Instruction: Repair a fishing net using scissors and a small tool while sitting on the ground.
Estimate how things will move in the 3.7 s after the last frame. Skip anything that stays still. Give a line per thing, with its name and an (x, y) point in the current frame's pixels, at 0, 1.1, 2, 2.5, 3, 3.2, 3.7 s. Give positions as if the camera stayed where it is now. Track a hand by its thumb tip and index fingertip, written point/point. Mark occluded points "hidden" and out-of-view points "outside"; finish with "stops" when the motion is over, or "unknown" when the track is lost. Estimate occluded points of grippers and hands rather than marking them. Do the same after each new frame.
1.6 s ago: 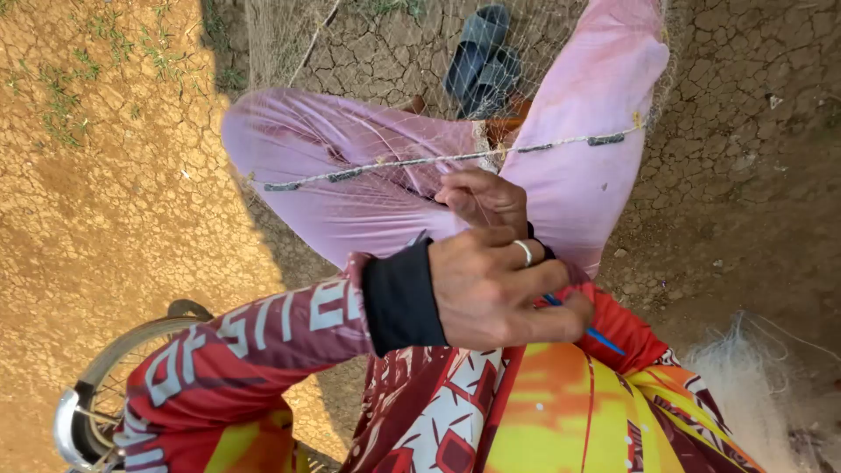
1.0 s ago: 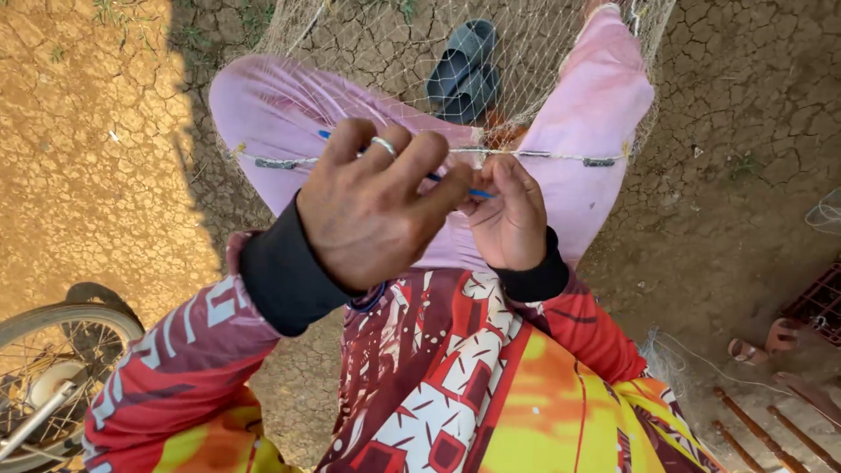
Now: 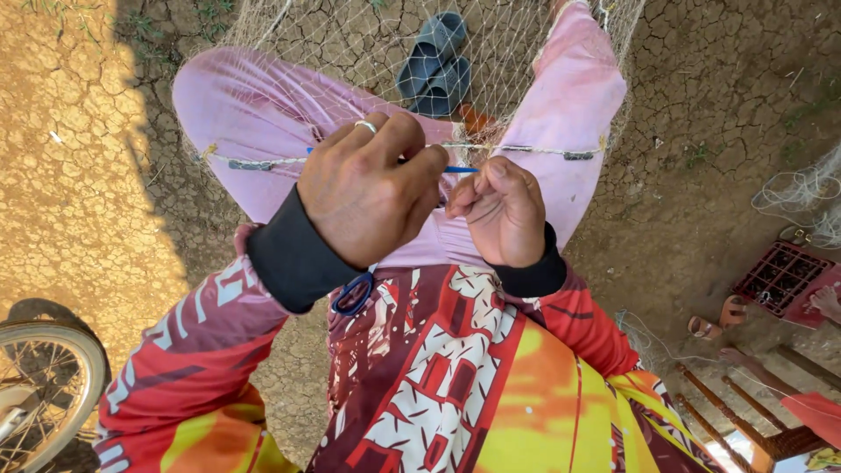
blue netting needle: (394, 162) (402, 301) (428, 333) (407, 137) (451, 155) (487, 167) (317, 188)
fishing net with weighted rope: (420, 89) (391, 136) (394, 129) (481, 85) (434, 88) (427, 85) (429, 101)
left hand: (434, 169)/(434, 155) (428, 307)/(442, 293) (457, 344)/(474, 346) (463, 136)/(455, 118) (475, 193)/(497, 148) (508, 180)/(519, 173) (314, 196)/(335, 204)
right hand: (498, 168)/(485, 188) (478, 167)/(462, 168) (460, 189)/(460, 164) (496, 174)/(504, 138) (478, 174)/(491, 129) (473, 169)/(495, 121) (469, 153)/(490, 109)

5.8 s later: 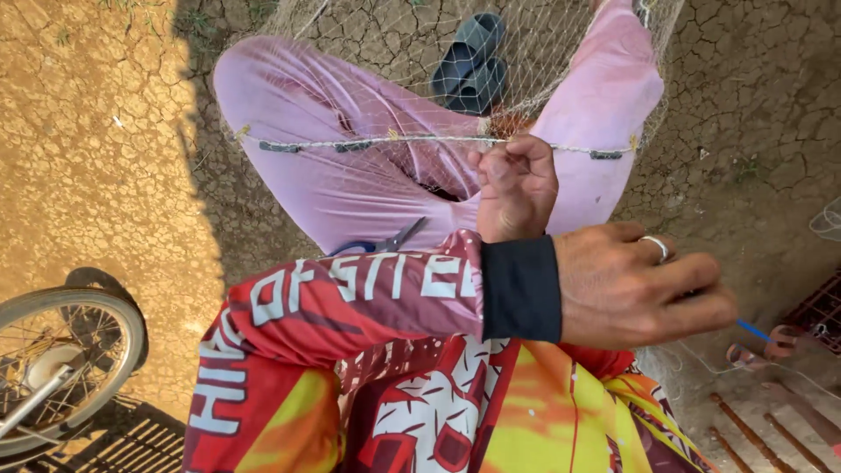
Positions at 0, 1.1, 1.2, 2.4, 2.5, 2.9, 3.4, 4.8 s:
blue netting needle: (690, 296) (688, 268) (687, 261) (680, 256) (684, 252) (685, 286) (693, 338) (433, 159)
fishing net with weighted rope: (444, 89) (433, 93) (435, 93) (442, 87) (444, 85) (441, 87) (425, 90) (461, 92)
left hand: (695, 295)/(719, 292) (675, 273)/(713, 262) (675, 265)/(715, 255) (677, 268)/(714, 246) (677, 267)/(719, 245) (676, 301)/(706, 283) (571, 237)/(582, 233) (474, 174)/(475, 148)
right hand: (496, 169)/(517, 151) (523, 122)/(533, 111) (512, 109)/(525, 92) (502, 142)/(510, 123) (512, 141)/(515, 119) (525, 164)/(530, 154) (536, 185)/(541, 170) (533, 183)/(528, 194)

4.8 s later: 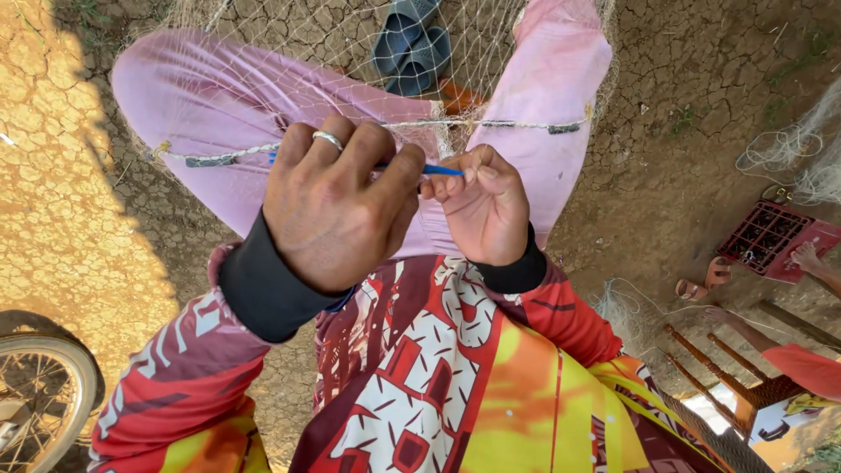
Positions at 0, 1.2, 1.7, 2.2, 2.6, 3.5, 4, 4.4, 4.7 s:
blue netting needle: (368, 163) (427, 288) (443, 297) (543, 327) (476, 310) (399, 137) (453, 156) (470, 196) (324, 224)
fishing net with weighted rope: (388, 79) (373, 103) (371, 98) (364, 91) (374, 92) (392, 58) (413, 66) (419, 69) (417, 74)
left hand: (415, 172)/(412, 145) (457, 299)/(474, 282) (474, 315)/(490, 304) (569, 348)/(577, 343) (511, 325)/(513, 322) (467, 149)/(478, 109) (470, 175)/(487, 126) (506, 217)/(509, 181) (338, 234)/(347, 211)
right hand: (479, 169)/(475, 181) (471, 164)/(464, 166) (469, 170)/(461, 164) (463, 191)/(481, 149) (473, 184)/(481, 148) (480, 163)/(497, 118) (468, 165)/(488, 109) (444, 170)/(488, 86) (448, 157)/(474, 92)

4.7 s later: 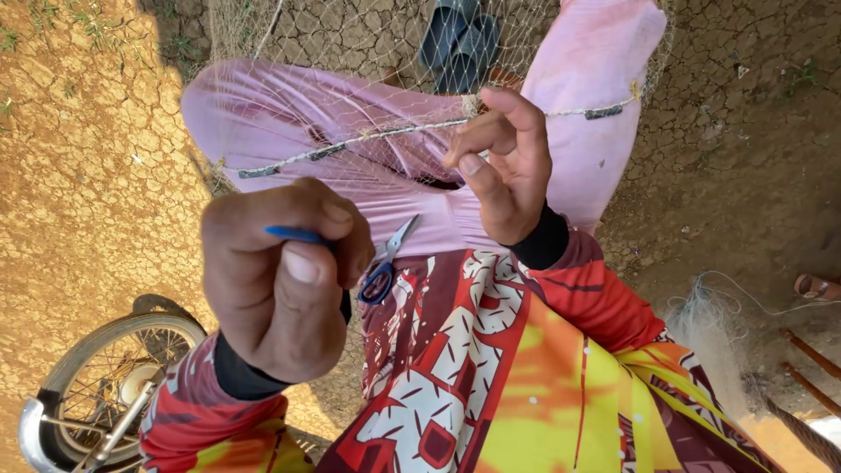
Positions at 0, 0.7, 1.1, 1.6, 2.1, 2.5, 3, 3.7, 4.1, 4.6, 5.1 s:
blue netting needle: (309, 239) (405, 168) (460, 199) (524, 234) (581, 266) (458, 195) (441, 177) (498, 299) (497, 288) (504, 295) (597, 181)
fishing net with weighted rope: (431, 79) (463, 80) (501, 86) (516, 80) (450, 77) (427, 83) (414, 82) (403, 104) (403, 100) (404, 96) (400, 91)
left hand: (320, 248)/(334, 226) (412, 167)/(410, 145) (481, 145)/(448, 174) (466, 126)/(454, 129) (618, 276)/(628, 273) (516, 214)/(537, 179) (466, 191)/(471, 163) (509, 316)/(526, 299) (512, 304)/(520, 290) (523, 315)/(528, 302) (613, 205)/(644, 165)
right hand: (469, 158)/(490, 90) (419, 204)/(419, 188) (428, 199)/(431, 177) (419, 196)/(424, 185) (471, 168)/(480, 147) (507, 163)/(502, 162) (517, 170)/(508, 176) (506, 173)/(499, 174) (513, 171)/(507, 173) (510, 173)/(505, 168) (509, 190)/(526, 131)

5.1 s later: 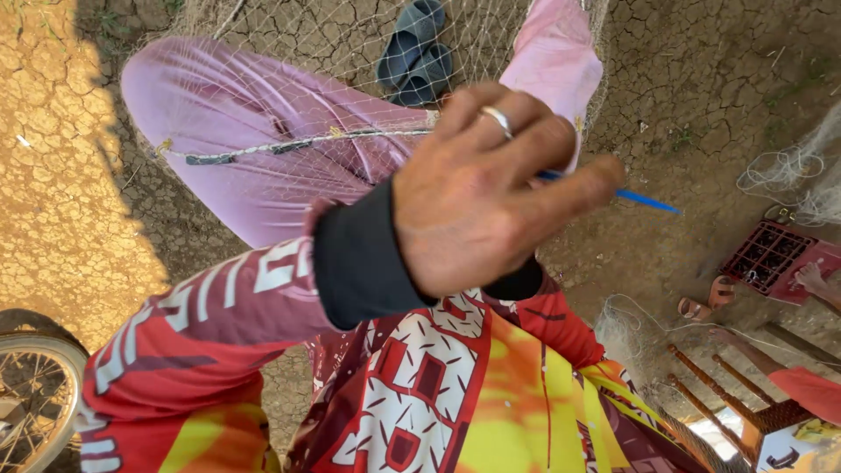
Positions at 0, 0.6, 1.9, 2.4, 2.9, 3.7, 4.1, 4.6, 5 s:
blue netting needle: (568, 181) (429, 141) (369, 238) (391, 225) (409, 248) hidden hidden (477, 144) (526, 292)
fishing net with weighted rope: (381, 81) (411, 65) (408, 82) (433, 76) (480, 80) (489, 98) (507, 111) (492, 102) (439, 77)
left hand: (580, 204)/(610, 168) (456, 149)/(448, 139) (375, 243)/(392, 238) (391, 233)/(411, 231) (396, 242)/(421, 244) (480, 127)/(456, 138) (460, 116)/(448, 130) (494, 171)/(502, 161) (548, 306)/(566, 304)
right hand: (482, 189)/(500, 134) (494, 170)/(520, 129) (444, 149)/(436, 140) (427, 174)/(416, 161) (433, 172)/(445, 156) (389, 219)/(403, 206) (411, 205)/(419, 209) (433, 201)/(425, 192) (455, 181)/(467, 162)

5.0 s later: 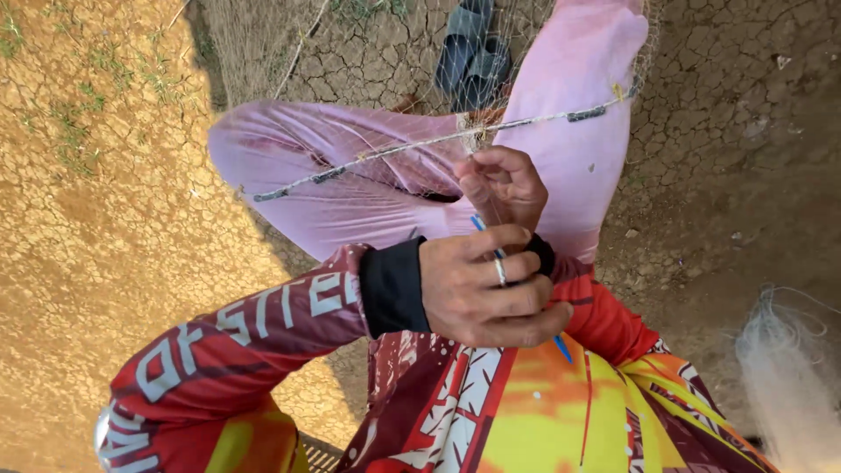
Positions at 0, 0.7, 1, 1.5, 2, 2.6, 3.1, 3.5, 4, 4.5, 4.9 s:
blue netting needle: (523, 289) (395, 233) (390, 252) (387, 186) (466, 305) (448, 284) (441, 281) (456, 305) (434, 150) (420, 166) (416, 167)
fishing net with weighted rope: (434, 85) (415, 101) (414, 99) (403, 102) (415, 108) (405, 122) (423, 116) (417, 111) (401, 74) (425, 82) (421, 80)
left hand: (550, 303)/(567, 300) (406, 240)/(426, 197) (395, 256)/(411, 240) (423, 190)/(416, 167) (476, 278)/(481, 275) (462, 287)/(476, 269) (456, 290)/(476, 273) (475, 314)/(500, 296) (467, 138)/(450, 118) (441, 167)/(437, 152) (433, 169)/(431, 158)
right hand: (467, 182)/(478, 160) (495, 159)/(493, 152) (503, 161)/(492, 163) (494, 181)/(487, 184) (475, 177)/(467, 180) (487, 179)/(484, 179) (502, 182)/(490, 185) (493, 190)/(493, 170) (512, 164)/(521, 119) (500, 169)/(520, 117) (492, 170)/(517, 117)

